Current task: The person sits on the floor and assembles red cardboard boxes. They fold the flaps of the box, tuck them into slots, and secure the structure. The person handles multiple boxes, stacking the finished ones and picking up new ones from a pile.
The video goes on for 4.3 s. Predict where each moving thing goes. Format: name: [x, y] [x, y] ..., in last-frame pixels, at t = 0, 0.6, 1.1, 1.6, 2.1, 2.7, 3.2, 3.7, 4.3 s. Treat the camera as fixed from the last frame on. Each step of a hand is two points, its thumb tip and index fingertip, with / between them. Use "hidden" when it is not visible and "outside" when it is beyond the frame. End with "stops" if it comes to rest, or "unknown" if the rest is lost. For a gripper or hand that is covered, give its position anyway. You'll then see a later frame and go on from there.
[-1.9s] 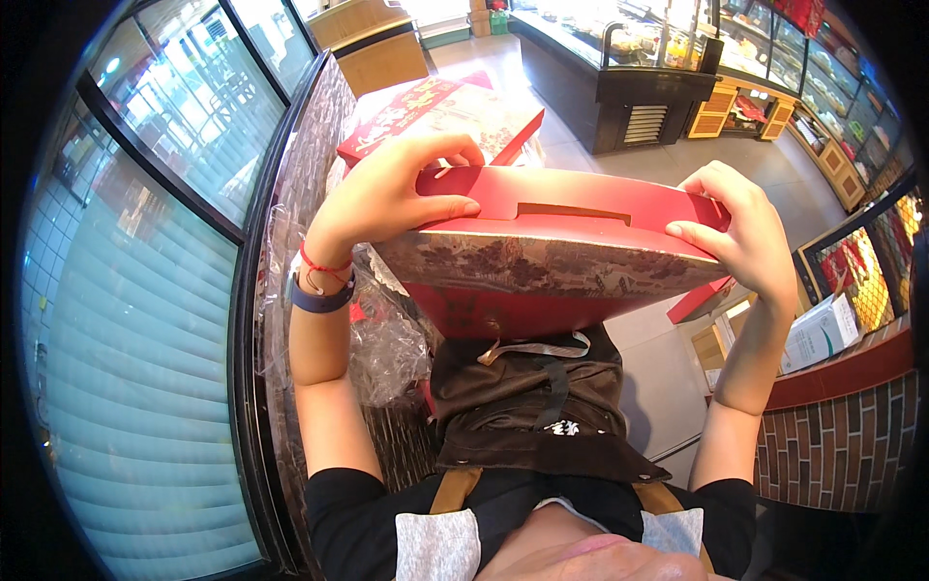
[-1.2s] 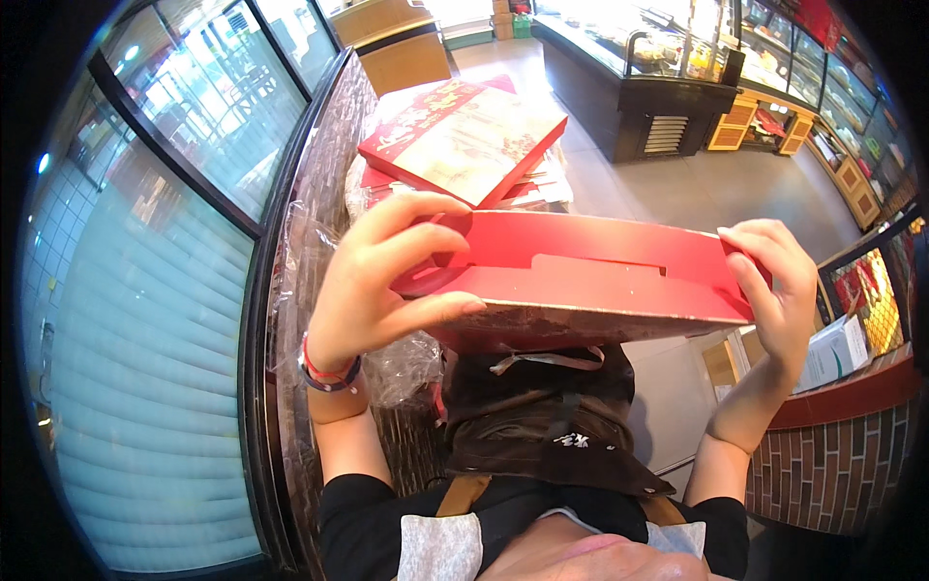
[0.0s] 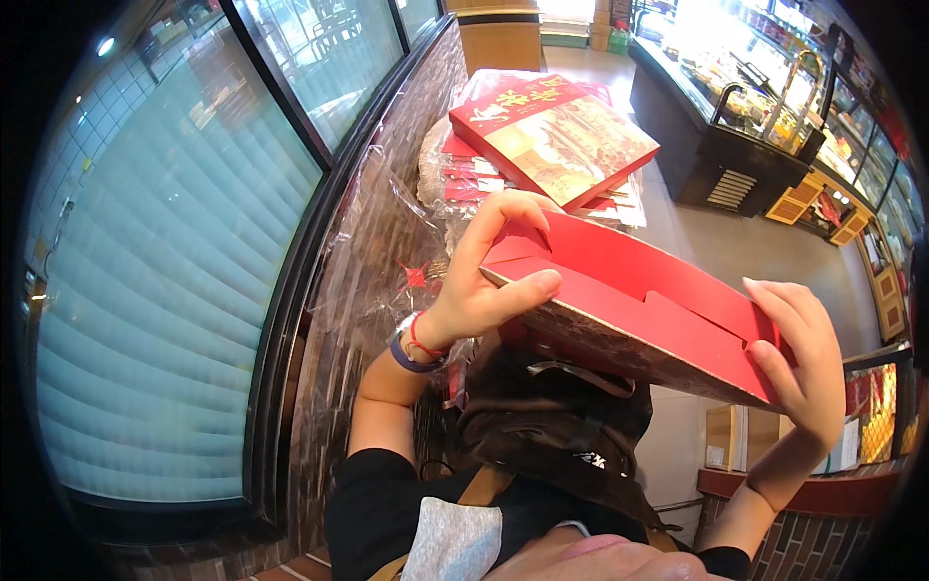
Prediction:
red paper gift bag with ribbon handles: [624, 317] [623, 312] [624, 320] [622, 326] [648, 324] [644, 336] [652, 347] [653, 341] [662, 322]
left hand: [559, 291]/[542, 224] [568, 312]/[538, 223] [567, 311]/[551, 259] [570, 319]/[555, 271] [626, 365]/[641, 317] [615, 368]/[631, 331] [619, 373]/[634, 332] [615, 350]/[636, 306] [604, 326]/[632, 230]
right hand: [763, 341]/[759, 289] [738, 318]/[727, 264] [713, 325]/[695, 279] [704, 320]/[699, 277] [703, 311]/[699, 270] [680, 330]/[675, 295] [681, 312]/[657, 282] [656, 277]/[628, 249] [728, 378]/[769, 297]

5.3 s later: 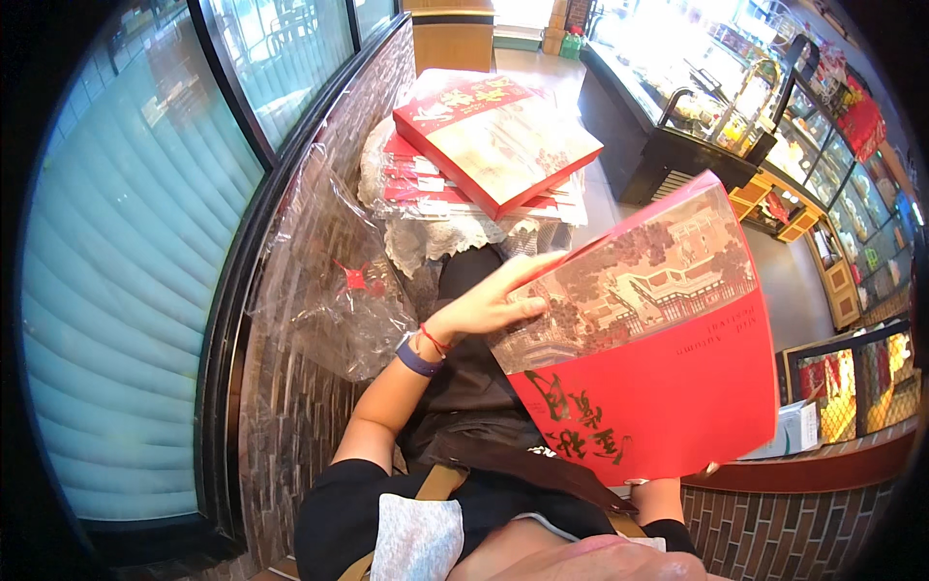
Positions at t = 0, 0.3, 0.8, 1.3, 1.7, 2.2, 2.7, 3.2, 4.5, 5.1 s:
red paper gift bag with ribbon handles: [646, 341] [644, 360] [677, 413] [644, 370] [626, 273] [666, 288] [503, 304] [435, 304] [673, 347] [617, 373]
red printed gift box: [496, 142] [496, 142] [496, 142] [496, 142] [496, 142] [496, 142] [496, 142] [496, 142] [836, 325] [762, 422]
left hand: [541, 301]/[553, 250] [540, 337]/[564, 273] [536, 405]/[580, 316] [536, 356]/[541, 291] [504, 297]/[494, 264] [580, 365]/[581, 298] [443, 353]/[380, 325] [319, 341]/[289, 334] [695, 312]/[676, 268] [668, 376]/[662, 341]
right hand: [671, 401]/[676, 377] [664, 428]/[676, 406] [718, 427]/[742, 401] [737, 391]/[766, 361] [712, 391]/[727, 366] [725, 407]/[730, 388] [722, 336]/[728, 294] [514, 212]/[516, 214] unknown

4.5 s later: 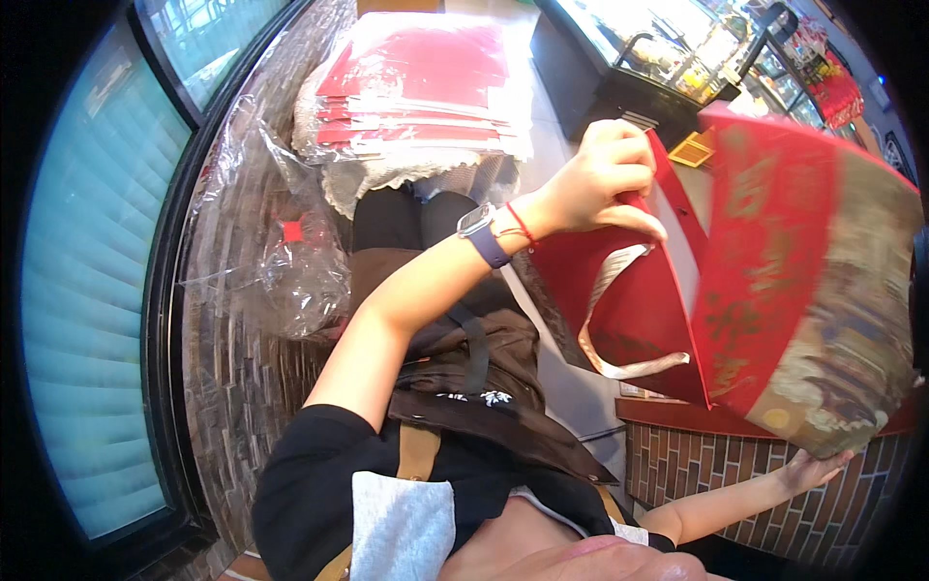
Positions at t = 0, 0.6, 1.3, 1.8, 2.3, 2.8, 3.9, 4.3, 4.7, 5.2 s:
red paper gift bag with ribbon handles: [631, 283] [572, 311] [551, 224] [477, 157] [456, 193] [467, 200] [497, 188] [524, 168] [615, 271] [566, 355]
red printed gift box: [806, 276] [731, 368] [741, 385] [761, 333] [730, 199] [738, 236] [695, 229] [498, 213] [655, 264] [592, 343]
left hand: [655, 246]/[632, 199] [627, 315]/[619, 277] [606, 317]/[640, 272] [598, 279]/[645, 254] [581, 204]/[556, 17] [550, 158]/[526, 41] [528, 188]/[549, 73] [443, 214]/[419, 43] [507, 209]/[498, 158] [446, 295]/[446, 262]
right hand: [852, 457]/[858, 425] [836, 418]/[859, 387] [860, 492]/[885, 445] unknown

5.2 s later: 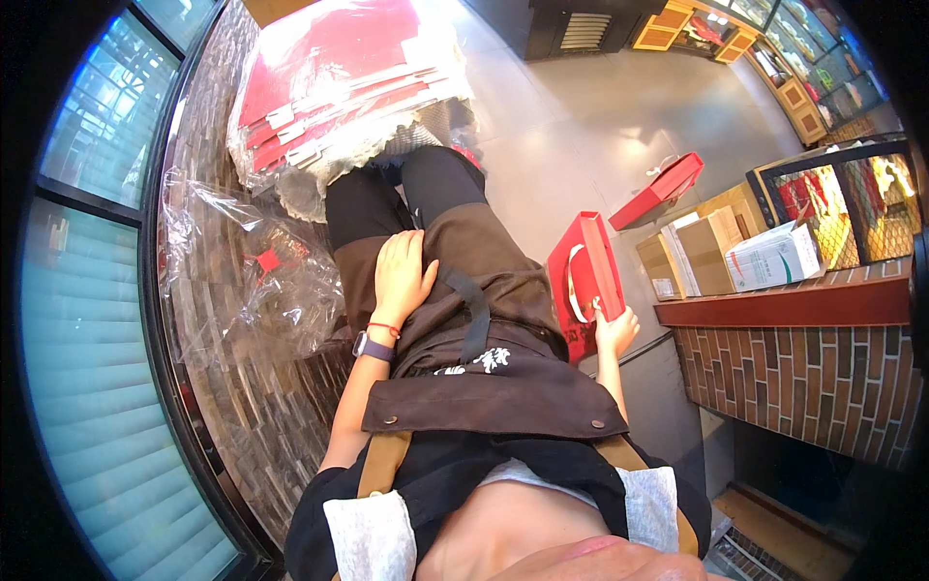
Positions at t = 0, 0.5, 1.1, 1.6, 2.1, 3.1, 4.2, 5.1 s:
red paper gift bag with ribbon handles: [585, 280] [557, 208] [630, 163] [630, 168] [627, 162] [593, 182] stops
red printed gift box: [601, 264] [567, 220] hidden hidden hidden hidden hidden hidden
flat red cardboard pack in clear plastic: [337, 51] [337, 51] [337, 51] [337, 51] [337, 51] [323, 71] [386, 124] [393, 129]
left hand: [434, 264]/[421, 232] [441, 270]/[431, 241] [428, 268]/[416, 246] [429, 267]/[419, 246] [427, 270]/[419, 249] [343, 96]/[322, 85] [419, 218]/[415, 194] [311, 260]/[309, 252]
right hand: [597, 309]/[627, 307] [562, 265]/[585, 264] [633, 193]/[652, 220] [623, 216]/[642, 213] [611, 217]/[632, 205] [520, 172]/[526, 167] [528, 173]/[515, 174] [563, 182]/[549, 177]

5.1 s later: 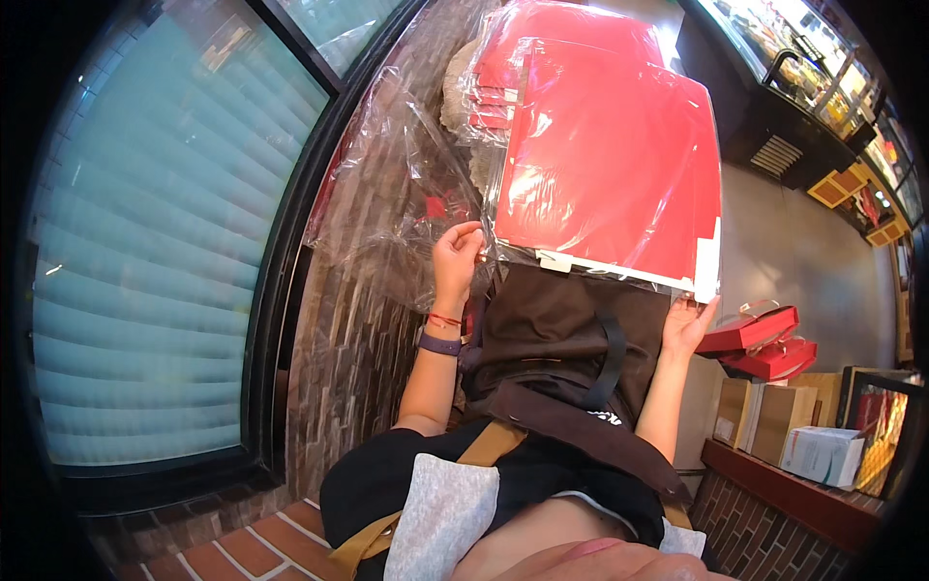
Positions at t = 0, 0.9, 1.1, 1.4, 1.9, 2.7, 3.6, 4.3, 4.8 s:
flat red cardboard pack in clear plastic: [610, 163] [623, 205] [640, 196] [646, 196] [659, 193] [657, 196] [629, 208] [592, 209] [586, 213]
left hand: [477, 230]/[478, 222] [523, 230]/[531, 229] [509, 215]/[514, 217] [529, 242]/[530, 242] [579, 289]/[577, 285] [530, 271]/[530, 263] [542, 244]/[556, 232] [488, 214]/[513, 202] [495, 235]/[516, 228]
right hand: [717, 297]/[708, 285] [714, 305]/[716, 286] [754, 322]/[742, 299] [739, 317]/[729, 283] [688, 288]/[674, 270] [660, 273]/[669, 265] [656, 296]/[658, 278] [661, 294]/[662, 277] [668, 294]/[665, 281]

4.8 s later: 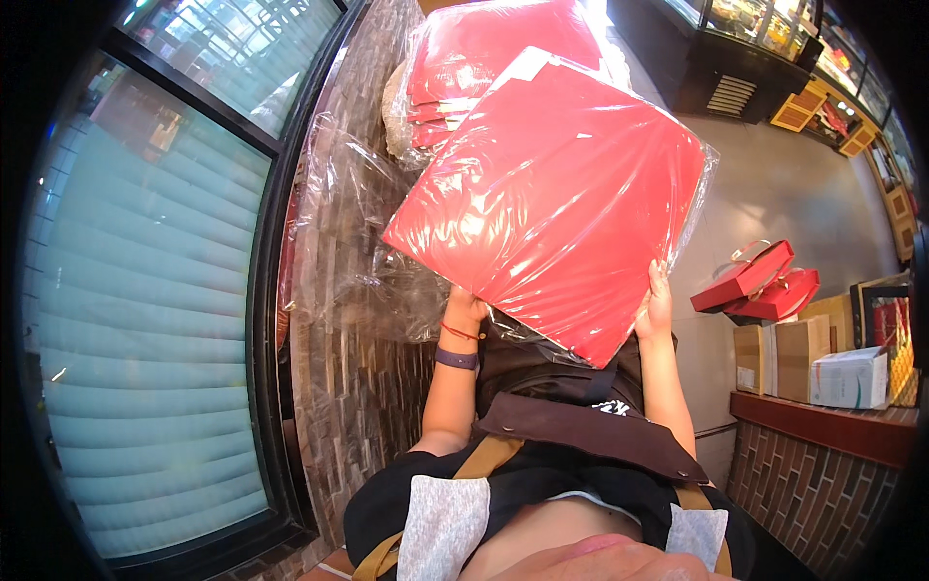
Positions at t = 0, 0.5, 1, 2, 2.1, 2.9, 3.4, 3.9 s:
flat red cardboard pack in clear plastic: [552, 203] [547, 207] [528, 207] [562, 182] [561, 182] [571, 178] stops
left hand: [466, 249]/[485, 237] [422, 272]/[432, 282] [387, 277]/[419, 252] [463, 278]/[459, 271] [479, 280]/[477, 274] [431, 266]/[441, 276] [509, 253]/[489, 247] [536, 240]/[530, 222]
right hand: [653, 264]/[648, 251] [659, 261]/[646, 246] [659, 262]/[644, 249] [665, 225]/[650, 215] [668, 228]/[653, 218] [668, 236]/[657, 225] stops

